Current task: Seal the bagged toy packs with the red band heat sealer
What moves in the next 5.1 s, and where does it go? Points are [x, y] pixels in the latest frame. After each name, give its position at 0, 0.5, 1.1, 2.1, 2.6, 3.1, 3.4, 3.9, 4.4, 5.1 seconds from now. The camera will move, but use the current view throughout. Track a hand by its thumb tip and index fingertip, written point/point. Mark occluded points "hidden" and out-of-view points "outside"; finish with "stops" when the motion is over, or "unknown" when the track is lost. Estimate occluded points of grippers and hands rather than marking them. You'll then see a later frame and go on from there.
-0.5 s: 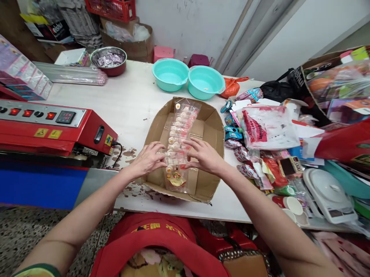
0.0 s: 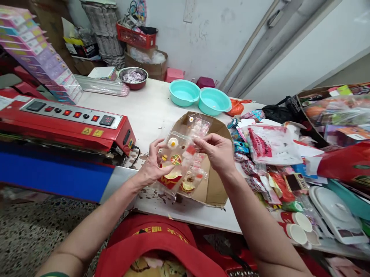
bagged toy food pack: [174, 164] [118, 184] [113, 191] [104, 187] [108, 186] [73, 177] [49, 170] [49, 170] [49, 170] hidden
bagged toy food pack: hidden hidden hidden hidden hidden hidden [186, 174] [187, 168] [120, 191] [110, 189]
left hand: [173, 167]/[164, 139] [122, 173]/[123, 163] [118, 158]/[118, 162] [108, 159]/[110, 159] [111, 157]/[111, 158] unknown
right hand: [194, 139]/[198, 144] [135, 159]/[142, 162] [125, 164]/[132, 164] [119, 160]/[126, 159] [120, 158]/[128, 157] [130, 157]/[138, 153] [195, 172]/[202, 167] [214, 158]/[217, 160] [143, 174]/[143, 176] [122, 181]/[126, 177]

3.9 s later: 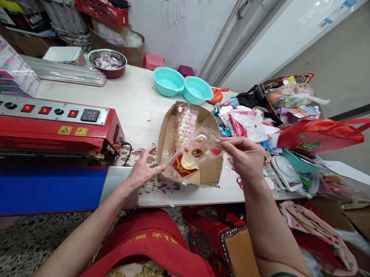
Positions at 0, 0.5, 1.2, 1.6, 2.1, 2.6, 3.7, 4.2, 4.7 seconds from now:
bagged toy food pack: [193, 156] [122, 192] [108, 193] [103, 193] [96, 195] [103, 201] [83, 188] [13, 188] [13, 188]
bagged toy food pack: hidden hidden hidden hidden hidden hidden hidden [181, 163] [163, 171]
left hand: [161, 168]/[156, 149] [126, 183]/[124, 179] [119, 180]/[113, 177] [114, 181]/[109, 178] [103, 184]/[98, 184] [110, 169]/[114, 169] [81, 163]/[76, 161] [87, 167]/[79, 165] [148, 151]/[150, 145]
right hand: [218, 144]/[220, 145] [145, 170]/[144, 172] [121, 181]/[124, 177] [125, 175]/[128, 174] [122, 172]/[130, 173] [121, 168]/[126, 172] [109, 152]/[117, 152] [191, 157]/[197, 157] [164, 157]/[163, 157]

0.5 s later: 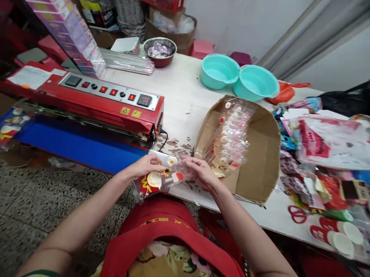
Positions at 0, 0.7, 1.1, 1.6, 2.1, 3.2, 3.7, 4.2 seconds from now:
bagged toy food pack: [161, 176] [148, 173] [145, 172] [141, 172] [147, 179] [131, 162] [93, 149] [93, 149]
bagged toy food pack: hidden hidden hidden hidden hidden hidden [220, 165] [203, 169]
left hand: [166, 169]/[163, 165] [158, 164]/[153, 160] [155, 164]/[149, 160] [147, 164]/[141, 162] [154, 152]/[155, 153] [131, 141]/[126, 139] [136, 146]/[131, 142] [204, 144]/[203, 138]
right hand: [187, 162]/[183, 164] [161, 166]/[163, 163] [165, 161]/[167, 161] [164, 158]/[169, 161] [164, 154]/[166, 159] [154, 137]/[159, 138] [236, 162]/[244, 164] [225, 156]/[222, 156]

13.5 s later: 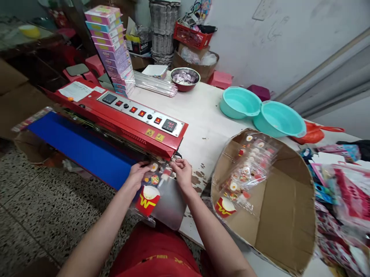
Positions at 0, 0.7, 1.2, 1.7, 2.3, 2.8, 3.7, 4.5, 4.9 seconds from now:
bagged toy food pack: [152, 190] [116, 167] [83, 145] [83, 145] hidden hidden hidden hidden hidden
bagged toy food pack: [230, 199] [250, 201] [232, 217] [172, 222] [149, 195] [120, 180] [54, 146] hidden hidden
bagged toy food pack: hidden hidden hidden [237, 181] [237, 181] [237, 181] [189, 218] [149, 194] hidden
left hand: [154, 166]/[149, 163] [183, 183]/[179, 177] [215, 218]/[212, 195] [176, 175]/[174, 175] [159, 169]/[153, 165] unknown
right hand: [172, 163]/[177, 162] [248, 203]/[250, 202] [239, 198]/[242, 176] [183, 186]/[183, 184] [168, 166]/[174, 165] [230, 180]/[263, 185] [205, 189]/[203, 185] [169, 166]/[174, 164] [228, 182]/[246, 183]

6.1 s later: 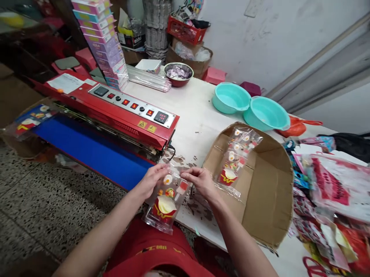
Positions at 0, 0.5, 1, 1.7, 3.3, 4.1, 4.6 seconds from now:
bagged toy food pack: [168, 199] [150, 186] [122, 169] [75, 139] hidden hidden hidden
bagged toy food pack: [230, 171] [230, 171] [230, 169] [199, 178] [107, 160] stops
bagged toy food pack: hidden hidden hidden [239, 169] [232, 169] [171, 189] [149, 197]
left hand: [171, 172]/[171, 168] [158, 157]/[153, 157] unknown
right hand: [182, 173]/[183, 175] [165, 160]/[172, 160] [219, 162]/[248, 166] [196, 183]/[227, 165] [222, 170]/[247, 173] [197, 169]/[197, 161] [177, 175]/[175, 179]

